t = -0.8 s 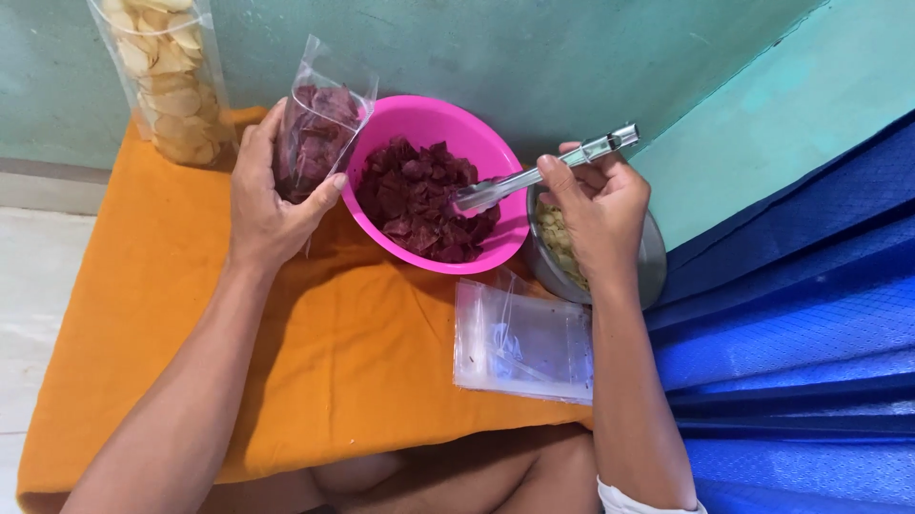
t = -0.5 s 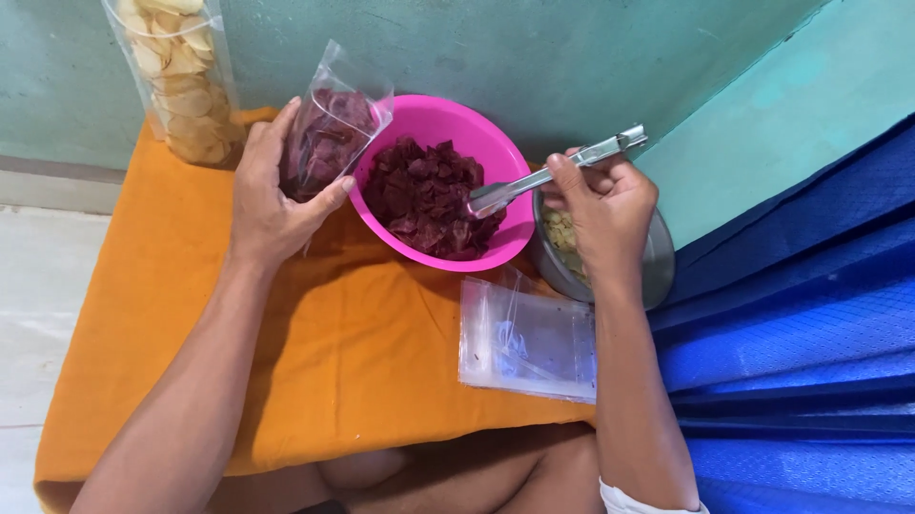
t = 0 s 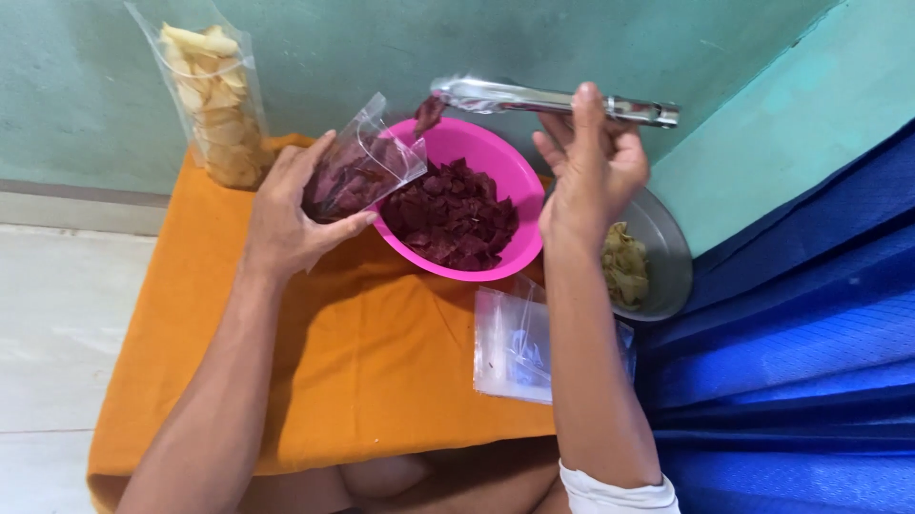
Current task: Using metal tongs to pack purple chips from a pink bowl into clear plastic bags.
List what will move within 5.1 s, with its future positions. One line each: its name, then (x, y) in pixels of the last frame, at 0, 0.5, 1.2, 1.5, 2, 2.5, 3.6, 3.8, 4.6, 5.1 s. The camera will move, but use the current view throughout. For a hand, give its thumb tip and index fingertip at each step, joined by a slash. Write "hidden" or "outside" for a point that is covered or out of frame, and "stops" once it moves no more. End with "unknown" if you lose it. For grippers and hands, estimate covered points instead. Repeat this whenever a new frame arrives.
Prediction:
metal tongs: (555, 103) (475, 119) (475, 124) (468, 130) (589, 172) (579, 197) (559, 145) (559, 169) (511, 229) (520, 244)
clear plastic bag of purple chips: (360, 168) (347, 162) (345, 162) (346, 165) (334, 142) (339, 147) (327, 162) (312, 157) (301, 176) (323, 247)
purple chip: (427, 113) (369, 94) hidden hidden hidden hidden hidden hidden hidden hidden
left hand: (371, 220)/(333, 137) (375, 210)/(332, 132) (373, 209)/(332, 136) (370, 208)/(326, 133) (364, 197)/(298, 116) (369, 200)/(306, 116) (370, 196)/(272, 125) (375, 194)/(284, 122) (357, 196)/(294, 125) (372, 266)/(288, 178)
right hand: (589, 92)/(593, 110) (479, 124)/(511, 113) (486, 119)/(508, 115) (473, 116)/(495, 117) (592, 161)/(615, 163) (586, 186)/(604, 192) (579, 134)/(602, 136) (573, 162)/(594, 163) (511, 257)/(538, 232) (355, 352)/(402, 261)

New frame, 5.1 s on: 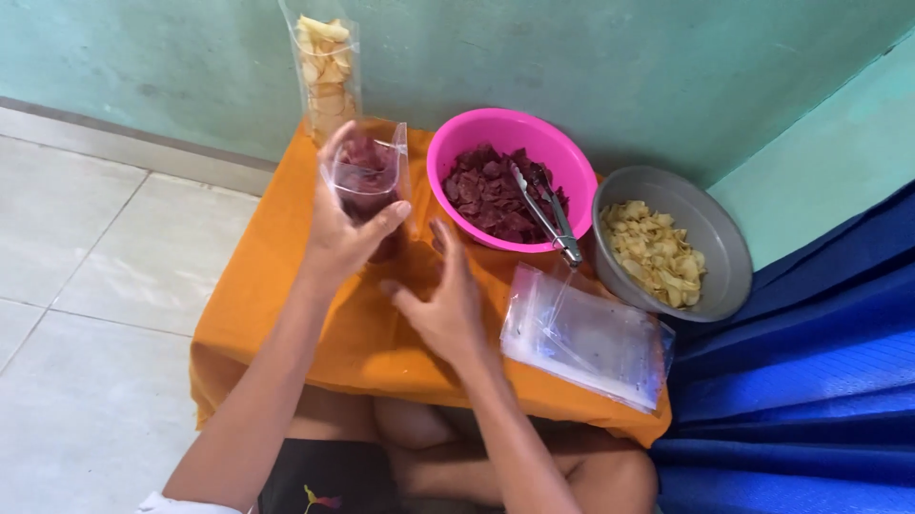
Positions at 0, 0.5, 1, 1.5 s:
clear plastic bag of purple chips: (370, 188) (402, 233) (398, 219) (397, 220)
left hand: (408, 212)/(352, 127) (428, 263)/(408, 147) (433, 230)/(388, 141) (345, 221)/(372, 166)
right hand: (387, 291)/(439, 221) (368, 296)/(417, 224) (386, 278)/(419, 233) (432, 256)/(425, 250)

